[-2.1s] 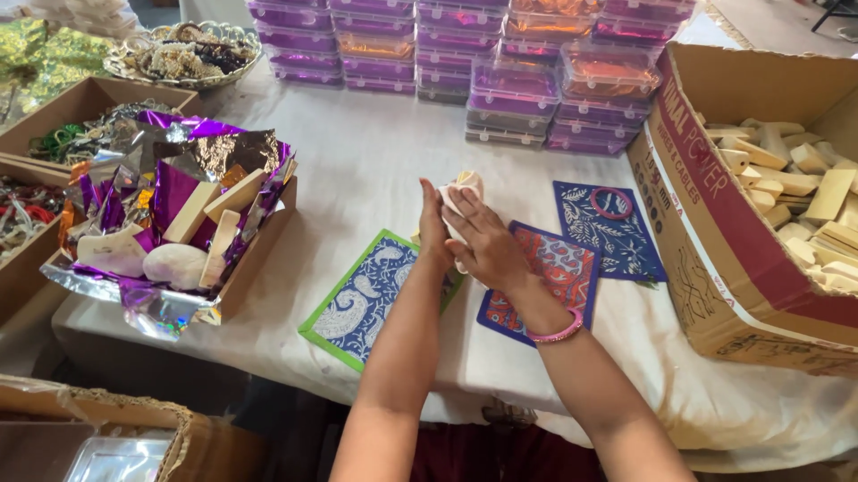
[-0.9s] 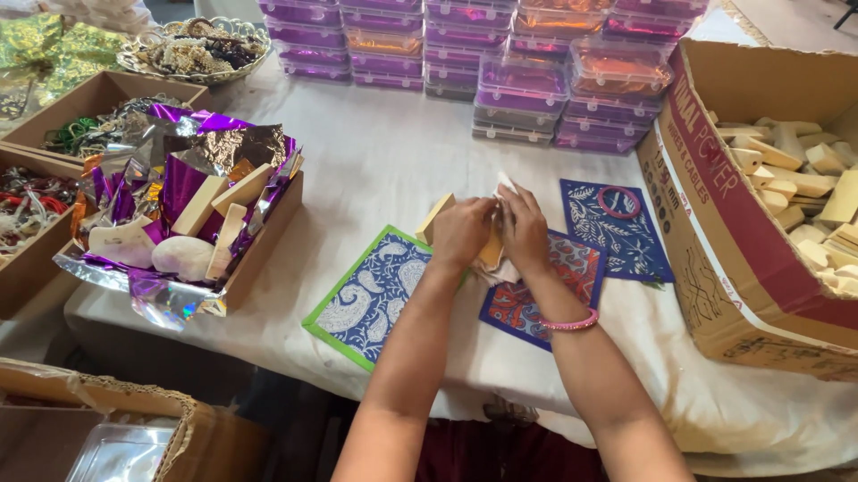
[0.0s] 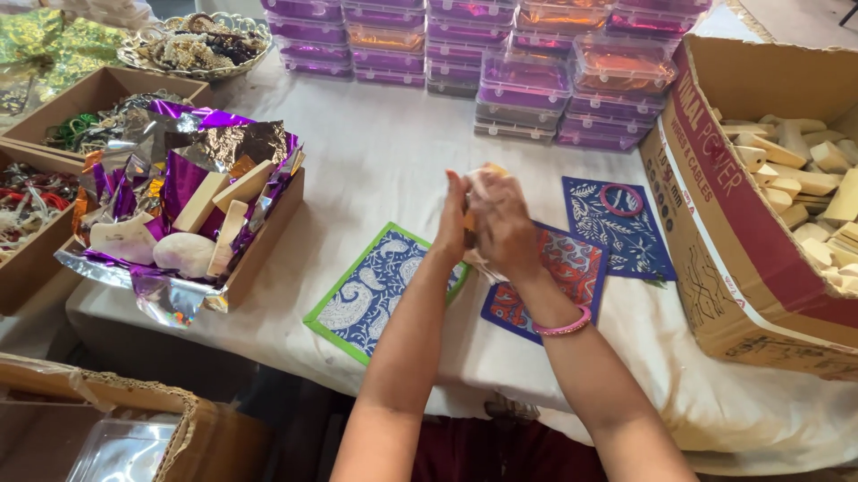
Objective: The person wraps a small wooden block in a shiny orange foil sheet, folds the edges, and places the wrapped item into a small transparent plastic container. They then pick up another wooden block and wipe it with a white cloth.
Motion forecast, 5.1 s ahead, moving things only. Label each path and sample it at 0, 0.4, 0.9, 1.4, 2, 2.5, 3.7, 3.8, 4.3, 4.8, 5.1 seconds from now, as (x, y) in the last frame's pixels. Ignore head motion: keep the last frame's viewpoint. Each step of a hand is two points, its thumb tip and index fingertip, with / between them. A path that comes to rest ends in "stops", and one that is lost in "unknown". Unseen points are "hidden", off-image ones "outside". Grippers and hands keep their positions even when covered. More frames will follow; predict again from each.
small wooden block: (483, 198) (479, 194) (478, 203) (479, 210) (488, 214) (488, 212) (486, 190) (486, 190) (494, 188) (472, 182) (484, 196)
white wiping cloth: (485, 201) (479, 200) (486, 193) (492, 196) (496, 217) (497, 222) (482, 204) (482, 202) (488, 204) (476, 198) (492, 238)
left hand: (445, 172)/(487, 168) (440, 173)/(482, 171) (439, 174)/(487, 172) (441, 174)/(496, 176) (456, 174)/(500, 175) (450, 177)/(500, 177) (450, 175)/(484, 167) (449, 175)/(484, 167) (457, 175)/(492, 170) (426, 175)/(469, 161) (487, 189)/(488, 173)
right hand: (480, 212)/(476, 187) (473, 220)/(467, 197) (476, 219)/(469, 191) (479, 217)/(473, 190) (492, 204)/(498, 169) (495, 205)/(495, 176) (474, 219)/(468, 191) (473, 221)/(467, 192) (481, 211)/(478, 183) (465, 230)/(453, 207) (501, 203)/(496, 176)

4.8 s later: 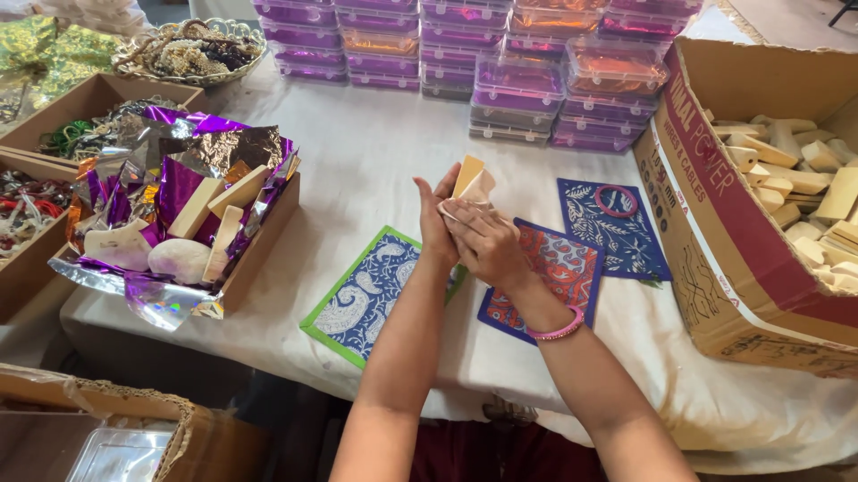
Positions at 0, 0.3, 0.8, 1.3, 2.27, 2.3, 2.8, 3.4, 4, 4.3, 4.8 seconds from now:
small wooden block: (466, 185) (479, 199) (499, 200) (493, 225) (483, 195) (484, 195) (483, 205) (483, 209) (481, 220) (478, 219) (489, 205)
white wiping cloth: (471, 201) (487, 240) (495, 246) (495, 252) (476, 218) (475, 216) (492, 239) (492, 237) (488, 249) (485, 251) (485, 223)
left hand: (421, 179)/(463, 164) (482, 191)/(483, 176) (505, 206)/(506, 192) (498, 204)/(508, 206) (477, 190)/(481, 170) (478, 190)/(485, 176) (484, 194)/(491, 182) (472, 186)/(487, 182) (480, 189)/(494, 186) stops
right hand: (460, 232)/(448, 210) (496, 205)/(491, 178) (516, 199)/(524, 169) (514, 199)/(514, 181) (473, 218)/(473, 195) (475, 216)/(473, 192) (500, 209)/(503, 189) (496, 209)/(498, 182) (485, 210)/(491, 175) (484, 213)/(487, 178) (472, 224)/(468, 192)

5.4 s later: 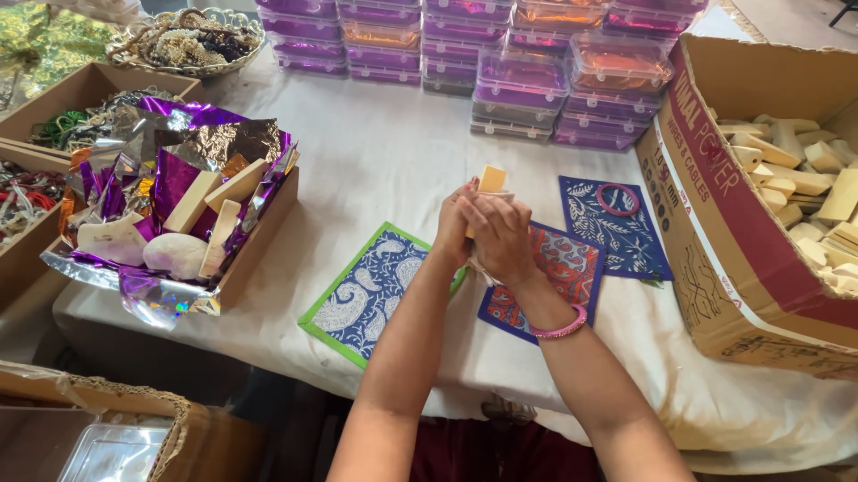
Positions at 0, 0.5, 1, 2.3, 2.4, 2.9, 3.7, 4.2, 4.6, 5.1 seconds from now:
small wooden block: (485, 198) (480, 203) (478, 201) (481, 205) (484, 203) (453, 193) (460, 190) (472, 209) (470, 185) (478, 189)
white wiping cloth: (489, 218) (485, 235) (483, 225) (488, 244) (494, 246) (489, 228) (462, 214) (495, 213) (469, 217) (470, 214)
left hand: (469, 181)/(489, 185) (466, 180)/(485, 182) (464, 180)/(484, 183) (470, 180)/(482, 177) (471, 180)/(482, 177) (431, 172)/(443, 166) (451, 183)/(460, 173) (475, 211)/(473, 200) (462, 185)/(462, 170) (463, 182)/(478, 176)
right hand: (471, 223)/(466, 198) (481, 223)/(471, 207) (475, 227)/(466, 215) (490, 215)/(479, 203) (501, 204)/(494, 192) (490, 244)/(481, 207) (468, 234)/(457, 194) (497, 212)/(493, 186) (476, 221)/(472, 190) (467, 226)/(471, 190)

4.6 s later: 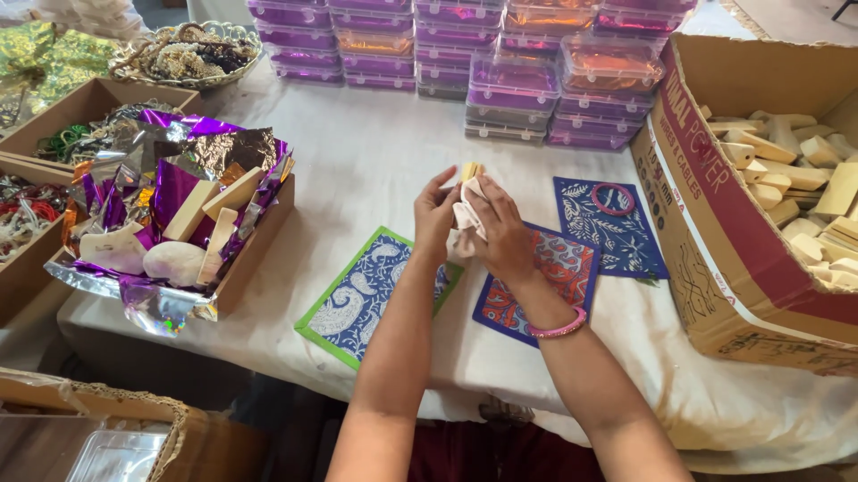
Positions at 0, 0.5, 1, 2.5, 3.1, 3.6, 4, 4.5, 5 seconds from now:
small wooden block: (469, 187) (477, 191) (479, 193) (465, 189) (468, 195) (468, 190) (476, 205) (482, 192) (481, 198)
white wiping cloth: (468, 220) (469, 216) (486, 211) (465, 226) (476, 221) (466, 223) (482, 202) (486, 202) (495, 207)
left hand: (462, 187)/(461, 173) (462, 184)/(477, 178) (470, 186)/(477, 174) (456, 182)/(467, 173) (459, 182)/(466, 169) (457, 184)/(464, 173) (475, 187)/(486, 175) (474, 184)/(483, 170) (479, 185)/(481, 169)
right hand: (476, 223)/(470, 192) (466, 228)/(470, 192) (481, 217)/(488, 184) (470, 232)/(464, 213) (477, 226)/(471, 207) (467, 231)/(460, 212) (483, 223)/(475, 188) (488, 217)/(486, 179) (494, 212)/(499, 174)

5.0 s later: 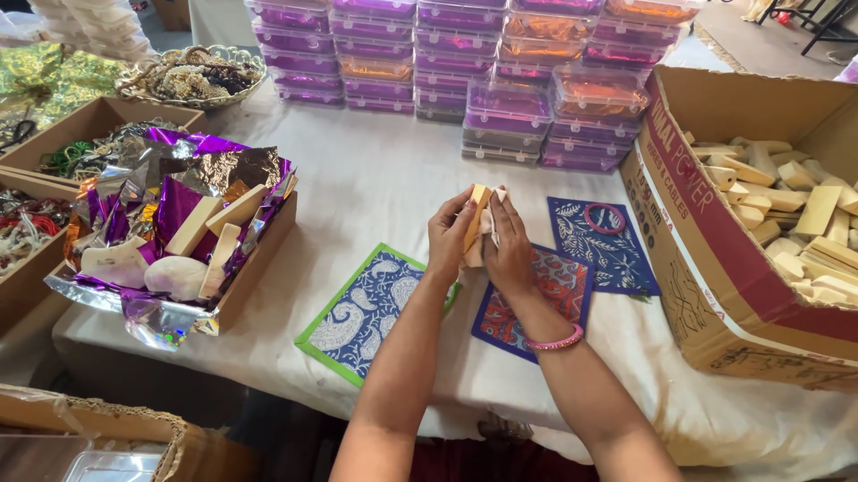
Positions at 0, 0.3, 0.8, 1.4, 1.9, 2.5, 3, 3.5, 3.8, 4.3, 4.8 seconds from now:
small wooden block: (475, 216) (473, 215) (472, 216) (478, 212) (480, 213) (479, 214) (477, 216) (474, 226) (440, 209) (483, 217) (478, 234)
white wiping cloth: (488, 225) (484, 227) (483, 227) (486, 227) (486, 234) (483, 235) (482, 238) (485, 226) (459, 248) (484, 239) (494, 217)
left hand: (473, 204)/(475, 189) (471, 205)/(473, 189) (472, 205)/(475, 190) (480, 209)/(478, 190) (479, 209)/(478, 189) (479, 207)/(477, 190) (477, 207)/(472, 194) (471, 206)/(476, 195) (428, 199)/(435, 192) (469, 209)/(477, 204) (475, 208)/(483, 206)
right hand: (488, 229)/(492, 194) (487, 231)/(490, 194) (489, 232)/(488, 195) (490, 226)/(501, 194) (488, 228)/(504, 193) (487, 228)/(497, 196) (483, 235)/(488, 197) (485, 236)/(480, 201) (455, 265)/(444, 249) (481, 241)/(481, 219) (488, 222)/(488, 207)

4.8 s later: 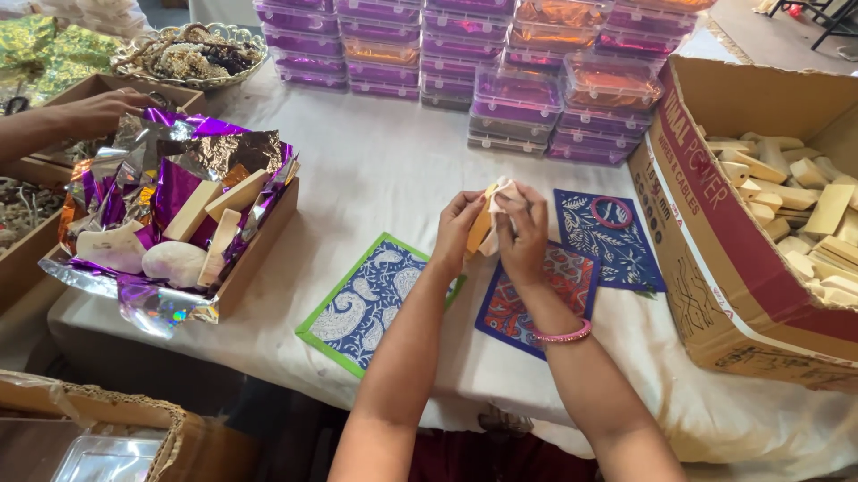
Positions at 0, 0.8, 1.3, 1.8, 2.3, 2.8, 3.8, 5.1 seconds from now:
small wooden block: (481, 225) (448, 195) (466, 199) (473, 228) (470, 225) (459, 207) (465, 213) (463, 197)
white wiping cloth: (499, 208) (459, 231) (470, 217) (485, 212) (483, 217) (469, 229) (474, 225) (468, 221)
left hand: (479, 198)/(487, 196) (448, 188)/(450, 180) (458, 193)/(462, 175) (471, 199)/(477, 181) (461, 193)/(477, 183) (443, 187)/(455, 177) (458, 188)/(462, 180) (453, 191)/(463, 187)
right hand: (492, 213)/(493, 198) (466, 238)/(458, 223) (471, 230)/(471, 208) (489, 218)/(484, 199) (485, 223)/(480, 206) (470, 237)/(465, 221) (475, 229)/(472, 212) (471, 235)/(462, 220)

